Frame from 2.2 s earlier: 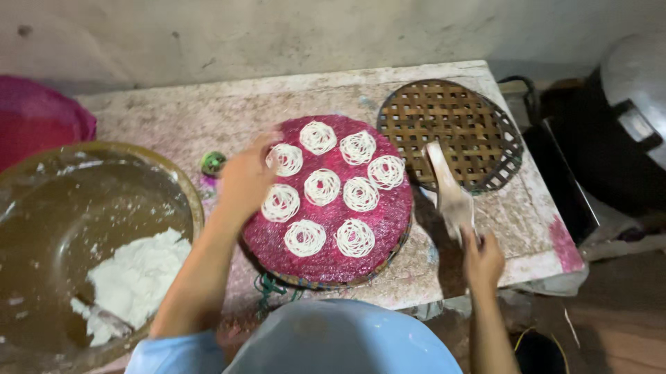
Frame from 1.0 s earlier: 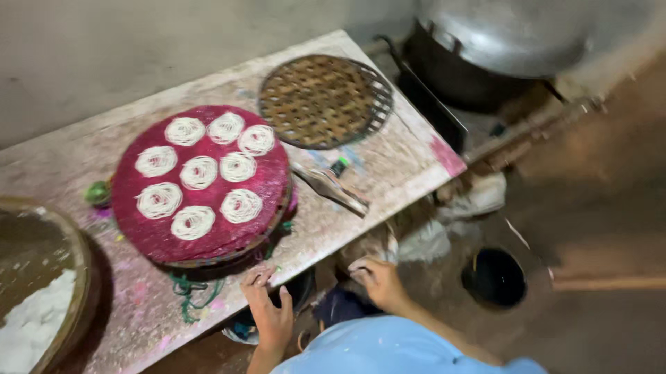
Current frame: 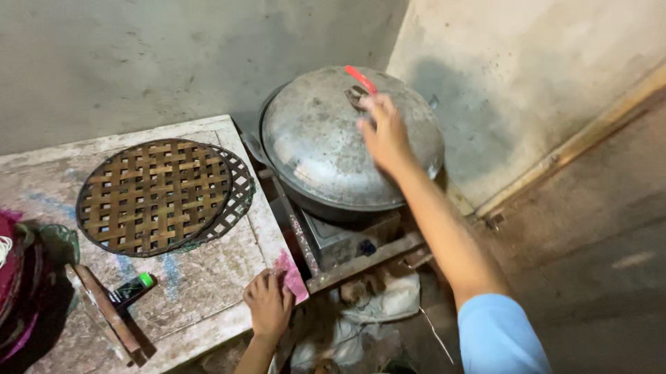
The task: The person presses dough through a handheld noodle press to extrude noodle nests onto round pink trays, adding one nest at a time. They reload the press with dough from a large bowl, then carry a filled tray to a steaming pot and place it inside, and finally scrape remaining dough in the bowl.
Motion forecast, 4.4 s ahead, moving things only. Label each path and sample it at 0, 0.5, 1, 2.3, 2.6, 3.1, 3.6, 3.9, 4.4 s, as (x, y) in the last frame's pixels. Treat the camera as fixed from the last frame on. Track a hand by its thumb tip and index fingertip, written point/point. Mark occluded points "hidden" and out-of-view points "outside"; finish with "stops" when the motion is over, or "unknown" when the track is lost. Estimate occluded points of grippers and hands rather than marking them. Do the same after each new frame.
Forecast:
stack of pink trays with noodle nests and green strings: (10, 286) (10, 286) (10, 286) (10, 286) (10, 286) (10, 286) (10, 286) (10, 286) outside
large metal pot lid with red handle: (352, 135) (355, 115) (482, 106) (457, 146) stops
left hand: (286, 288)/(276, 273) (285, 284)/(270, 269) (285, 285)/(270, 269) (287, 287)/(272, 270) (291, 290)/(274, 271) outside outside outside outside
right hand: (359, 122)/(361, 103) (365, 21)/(376, 32) (541, 38)/(540, 52) (467, 121)/(463, 128) (458, 127)/(453, 127) (302, 227)/(292, 207) (14, 224)/(1, 224) (17, 154)/(11, 151) (8, 96)/outside

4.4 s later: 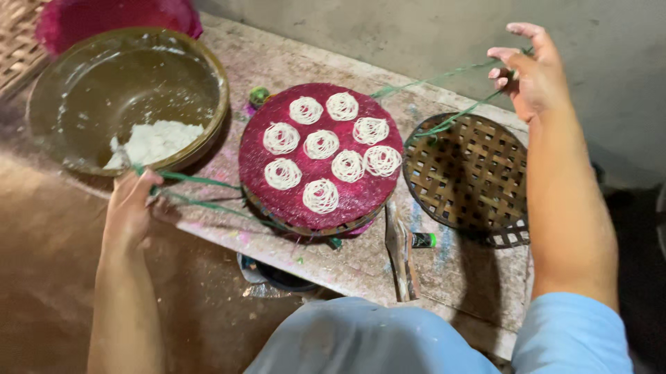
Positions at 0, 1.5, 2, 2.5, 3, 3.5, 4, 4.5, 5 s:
stack of pink trays with noodle nests and green strings: (321, 158) hidden hidden outside outside outside outside hidden hidden

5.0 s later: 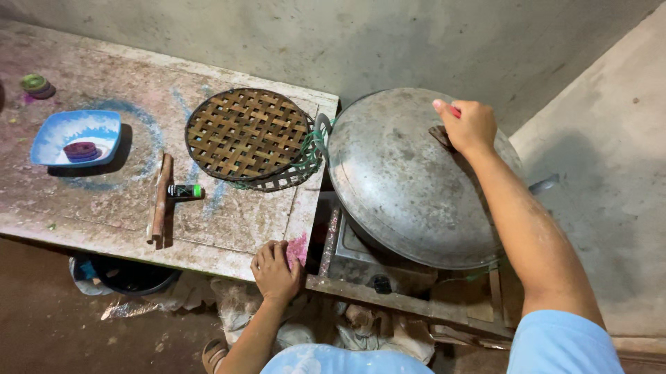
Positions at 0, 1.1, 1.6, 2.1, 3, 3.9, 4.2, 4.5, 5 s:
large metal pot lid with red handle: (425, 177) (338, 163) hidden hidden hidden hidden hidden hidden hidden
round woven bamboo tray: (248, 134) (248, 134) (249, 136) (236, 113) (99, 134) stops
left hand: (296, 260)/(283, 243) (81, 321)/(85, 305) outside outside outside outside outside outside outside
right hand: (436, 102)/(458, 123) (224, 234)/(229, 227) (257, 161)/(289, 162) (248, 152)/(255, 144) outside outside outside outside (20, 96)/(31, 93)

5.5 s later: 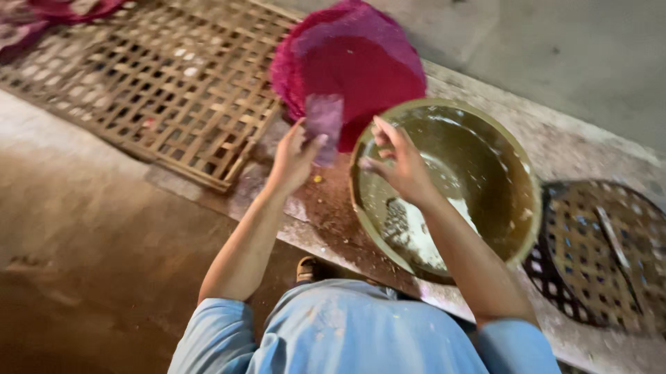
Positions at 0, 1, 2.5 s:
small translucent purple plastic bag: (324, 127) (484, 259) (496, 258)
left hand: (328, 135)/(326, 120) (498, 280)/(513, 290) (512, 285)/(528, 295)
right hand: (364, 160)/(374, 119) (468, 238)/(477, 239) (480, 226)/(486, 226)

